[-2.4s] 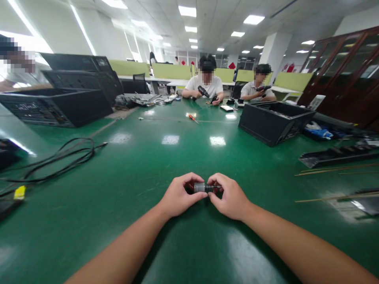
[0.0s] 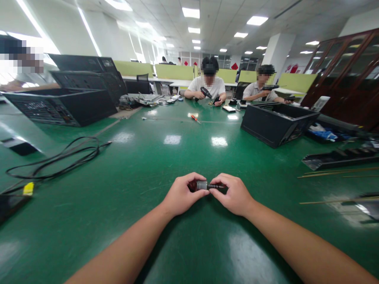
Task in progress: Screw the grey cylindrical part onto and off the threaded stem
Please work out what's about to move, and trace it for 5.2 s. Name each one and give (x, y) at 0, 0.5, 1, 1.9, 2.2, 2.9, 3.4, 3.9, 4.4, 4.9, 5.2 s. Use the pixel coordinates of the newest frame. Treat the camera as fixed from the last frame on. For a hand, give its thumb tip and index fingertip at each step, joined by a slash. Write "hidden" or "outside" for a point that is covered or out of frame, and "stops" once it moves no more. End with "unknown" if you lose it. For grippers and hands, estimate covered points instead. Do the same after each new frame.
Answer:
left hand: (209, 192)/(206, 183) (209, 192)/(206, 183) (209, 191)/(206, 182) (208, 190)/(205, 181) (208, 191)/(206, 182) (207, 190)/(204, 180) (206, 189)/(203, 179) (206, 188)/(203, 178) stops

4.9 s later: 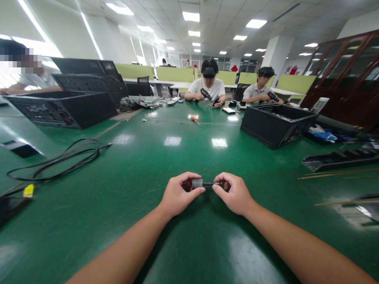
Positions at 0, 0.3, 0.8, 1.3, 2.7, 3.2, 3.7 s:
grey metal cylinder with stem: (200, 183) (200, 183) (199, 183) (198, 182) (99, 216) (59, 245) outside
dark coil spring: (220, 184) (220, 183) (221, 183) (222, 182) (220, 185) (217, 189) (214, 191)
left hand: (205, 189)/(201, 179) (204, 189)/(200, 179) (203, 188)/(200, 178) (203, 188)/(199, 178) (126, 207)/(117, 194) unknown
right hand: (215, 187)/(214, 186) (215, 186)/(215, 185) (216, 185)/(216, 185) (216, 185)/(217, 185) (213, 186)/(213, 188) (210, 191)/(212, 191) (210, 194)/(208, 191)

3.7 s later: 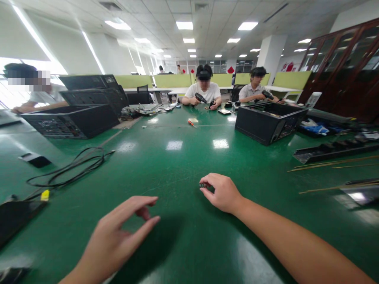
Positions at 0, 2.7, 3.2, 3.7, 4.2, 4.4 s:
grey metal cylinder with stem: (15, 275) hidden (202, 180) (198, 177) stops
dark coil spring: (205, 186) hidden (208, 175) stops
right hand: (202, 189)/(200, 187) (207, 188)/(203, 170) (216, 184)/(208, 170) (217, 185)/(207, 176) (208, 184)/(205, 173) (207, 183)/(205, 176)

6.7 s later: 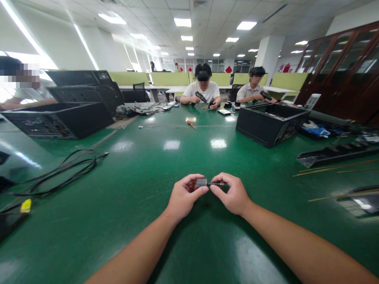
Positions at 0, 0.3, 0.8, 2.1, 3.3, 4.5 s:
grey metal cylinder with stem: (204, 183) (203, 182) (202, 181) (201, 181) (199, 181) (197, 178)
dark coil spring: (217, 184) (217, 184) (218, 183) (220, 182) (223, 181) (225, 179)
left hand: (209, 189)/(204, 178) (208, 188)/(204, 178) (207, 187)/(203, 178) (206, 185)/(200, 177) (204, 184)/(200, 176) (202, 180)/(197, 174)
right hand: (212, 186)/(212, 186) (213, 186)/(212, 186) (214, 186)/(213, 184) (216, 185)/(215, 183) (217, 183)/(217, 183) (219, 180)/(220, 180)

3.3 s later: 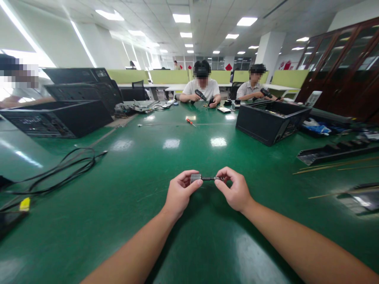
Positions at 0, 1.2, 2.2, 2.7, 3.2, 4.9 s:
dark coil spring: (222, 179) (224, 176) (225, 176) (224, 176) (211, 197) hidden
right hand: (217, 181)/(217, 181) (218, 177)/(219, 177) (224, 164)/(225, 180) (223, 164)/(225, 180) (210, 195)/(215, 199) (212, 180)/(207, 188)

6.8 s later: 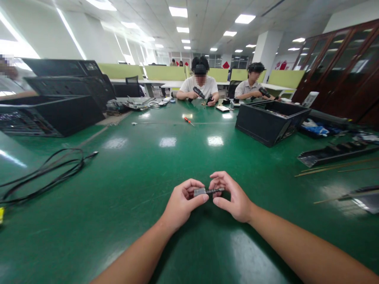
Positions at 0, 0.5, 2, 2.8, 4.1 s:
left hand: (209, 197)/(204, 189) (207, 190)/(204, 190) stops
right hand: (213, 201)/(211, 179) (210, 202)/(208, 195) (209, 194)/(211, 192) (210, 195)/(212, 193) (211, 190)/(210, 188)

